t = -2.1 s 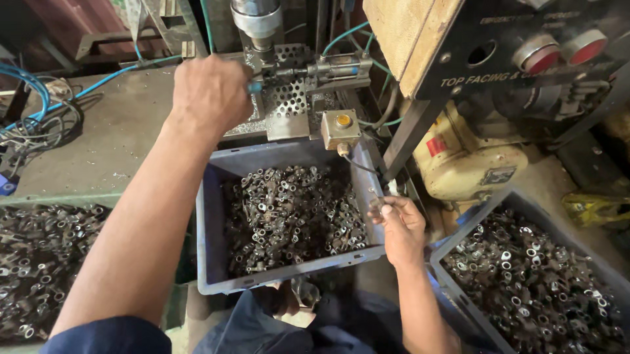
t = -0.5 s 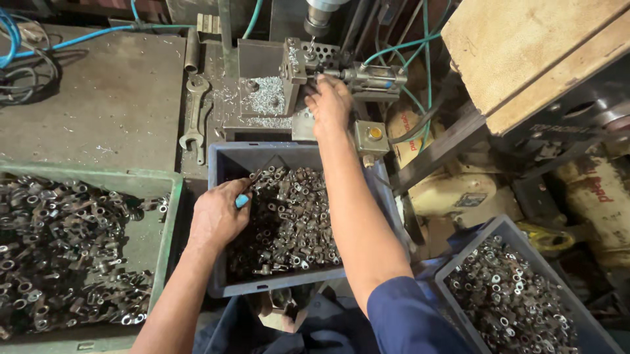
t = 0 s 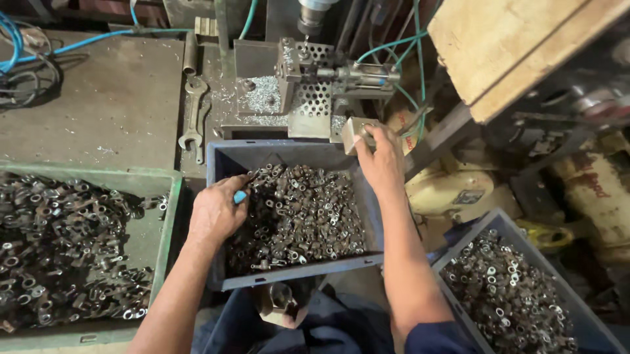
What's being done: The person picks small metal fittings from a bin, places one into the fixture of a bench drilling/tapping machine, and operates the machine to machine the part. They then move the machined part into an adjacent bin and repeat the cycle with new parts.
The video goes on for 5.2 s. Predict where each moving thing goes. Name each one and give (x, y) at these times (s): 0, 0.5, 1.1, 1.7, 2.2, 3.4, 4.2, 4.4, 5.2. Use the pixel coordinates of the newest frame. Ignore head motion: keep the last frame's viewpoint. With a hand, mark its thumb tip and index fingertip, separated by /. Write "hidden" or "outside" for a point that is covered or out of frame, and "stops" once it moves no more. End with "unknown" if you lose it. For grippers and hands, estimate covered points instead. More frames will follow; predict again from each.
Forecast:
blue-handled screwdriver: (243, 190) (156, 209) (94, 231) (92, 236) (100, 222) (252, 212) (264, 87) (283, 76) (230, 172)
small metal fitting: hidden hidden hidden hidden (148, 244) (388, 206) (383, 211) (383, 211) (361, 199)
left hand: (245, 193)/(247, 179) (159, 219)/(161, 199) (109, 267)/(102, 266) (109, 264)/(102, 265) (141, 245)/(132, 240) (254, 248)/(256, 219) (255, 95)/(261, 82) (264, 73)/(264, 77) (243, 175)/(241, 164)
right hand: (358, 139)/(369, 124) (362, 217)/(375, 199) (356, 222)/(364, 208) (355, 222)/(362, 208) (350, 221)/(356, 206) (372, 216)/(383, 202) (367, 218)/(369, 211) (365, 221)/(368, 214) (363, 201)/(362, 194)

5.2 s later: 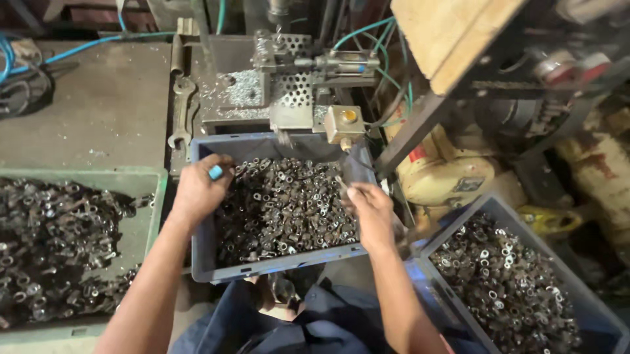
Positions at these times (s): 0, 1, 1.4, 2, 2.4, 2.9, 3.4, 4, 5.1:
blue-handled screwdriver: (219, 169) (235, 180) (235, 177) (236, 176) (182, 183) (71, 226) (75, 232) (62, 231) (235, 203)
small metal fitting: (343, 187) (282, 73) (283, 62) stops
left hand: (231, 171)/(229, 161) (237, 181)/(238, 168) (236, 182)/(237, 168) (236, 182)/(236, 167) (195, 183)/(192, 169) (75, 256)/(78, 256) (87, 259)/(83, 267) (86, 261)/(75, 269) (242, 236)/(244, 209)
right hand: (353, 191)/(352, 185) (297, 75)/(300, 68) (293, 82)/(295, 66) (339, 127)/(351, 116) (347, 189)/(359, 164) (348, 213)/(356, 198) (346, 214)/(353, 200) (346, 214)/(353, 198) (365, 202)/(367, 191)

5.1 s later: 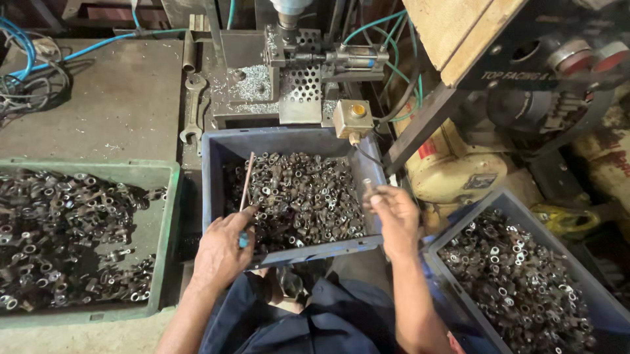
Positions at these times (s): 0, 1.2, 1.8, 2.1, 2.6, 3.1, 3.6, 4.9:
blue-handled screwdriver: (244, 198) (264, 63) (254, 58) (225, 160) (245, 175) (243, 177) (223, 157) (61, 228)
small metal fitting: (291, 57) (291, 57) (285, 58) (286, 120) hidden hidden hidden hidden
small metal fitting: (370, 193) (368, 192) (367, 192) (360, 179) (301, 71) (292, 54) stops
left hand: (251, 230)/(254, 204) (244, 67)/(247, 67) (258, 70)/(262, 63) (236, 162)/(236, 151) (245, 180)/(246, 166) (244, 180)/(247, 164) (227, 169)/(223, 153) (76, 264)/(66, 266)
right hand: (374, 199)/(375, 188) (362, 206)/(365, 197) (365, 205)/(367, 196) (365, 185)/(365, 179) (314, 73)/(315, 73) (314, 90)/(320, 74) (350, 144)/(366, 119) (349, 210)/(356, 195)

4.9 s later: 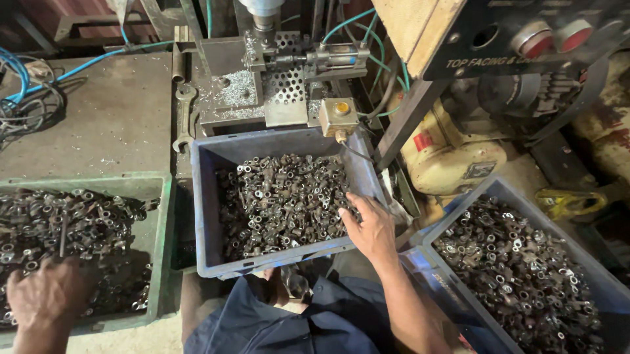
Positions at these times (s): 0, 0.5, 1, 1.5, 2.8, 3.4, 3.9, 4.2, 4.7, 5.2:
blue-handled screwdriver: (63, 246) (48, 242) (150, 231) (307, 184) (221, 145) (242, 73) (231, 195) (236, 196) (235, 196) (232, 190)
small metal fitting: hidden hidden (176, 234) (319, 217) (368, 184) (368, 187) (302, 123) (277, 71) (271, 57) (271, 57)
left hand: (79, 280)/(70, 283) (71, 259)/(62, 275) (172, 232)/(170, 221) (314, 214)/(312, 206) (230, 153)/(224, 140) (250, 83)/(248, 79) (235, 195)/(235, 185) (238, 197)/(238, 184) (237, 196)/(237, 184) (236, 192)/(236, 179)
right hand: (342, 209)/(349, 194) (342, 208)/(349, 193) (340, 208)/(344, 190) (316, 224)/(311, 208) (366, 197)/(371, 190) (366, 199)/(369, 192) (323, 129)/(319, 124) (297, 73)/(298, 74) (284, 81)/(289, 69) (340, 133)/(356, 109)

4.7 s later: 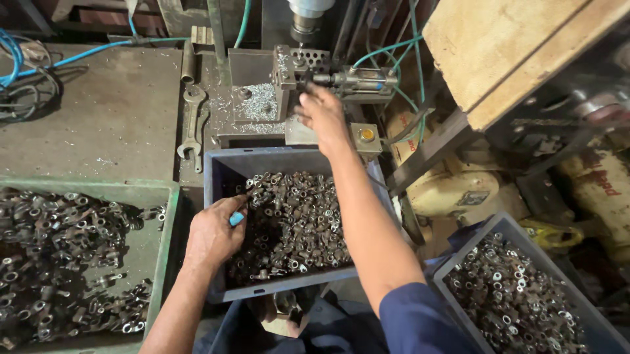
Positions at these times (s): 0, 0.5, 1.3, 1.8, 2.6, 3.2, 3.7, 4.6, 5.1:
blue-handled screwdriver: (241, 210) (239, 204) (74, 242) (81, 244) (171, 263) (262, 214) (247, 220) (236, 184) (282, 93)
small metal fitting: hidden hidden hidden hidden (206, 251) (320, 247) (386, 211) (375, 210) (374, 214)
left hand: (244, 211)/(245, 198) (243, 207)/(244, 192) (87, 271)/(81, 280) (105, 280)/(99, 273) (200, 267)/(191, 248) (277, 257)/(262, 210) (251, 264)/(239, 217) (245, 182)/(241, 177) (263, 93)/(257, 96)
right hand: (302, 97)/(307, 85) (360, 159)/(378, 137) (341, 238)/(349, 220) (341, 238)/(349, 221) (309, 248)/(307, 228) (314, 240)/(313, 231) (373, 220)/(381, 206) (363, 213)/(365, 204) (363, 224)/(364, 214)

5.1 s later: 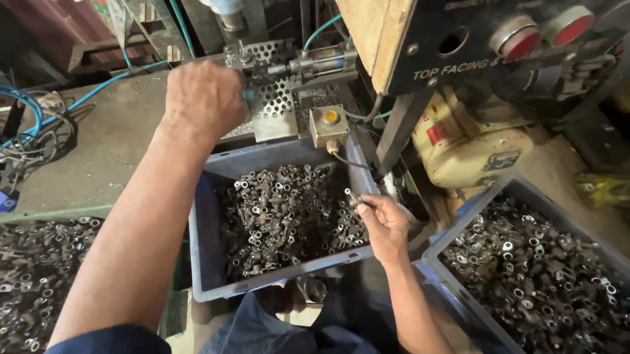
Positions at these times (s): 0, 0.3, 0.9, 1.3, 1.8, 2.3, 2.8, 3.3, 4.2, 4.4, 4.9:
blue-handled screwdriver: (246, 92) (253, 83) (231, 197) (235, 198) (235, 197) (228, 178) (83, 238) (96, 250) (89, 254) (93, 251) (107, 262)
small metal fitting: (352, 198) (352, 198) (296, 142) (271, 80) (249, 72) stops
small metal fitting: hidden hidden hidden hidden hidden hidden hidden hidden hidden (126, 293) (149, 255)
left hand: (226, 97)/(222, 101) (237, 92)/(227, 91) (233, 197)/(233, 183) (237, 201)/(237, 184) (235, 201)/(235, 185) (228, 193)/(227, 182) (98, 260)/(99, 263) (110, 273)/(110, 274) (104, 286)/(103, 288) (100, 281)/(105, 266) (143, 257)/(136, 247)
right hand: (361, 208)/(362, 198) (363, 209)/(364, 199) (323, 145)/(319, 134) (295, 81)/(296, 80) (303, 111)/(308, 94) (327, 181)/(338, 159) (331, 220)/(337, 204) (334, 219)/(338, 205) (334, 221)/(338, 206) (335, 220)/(340, 204) (324, 220)/(324, 206)

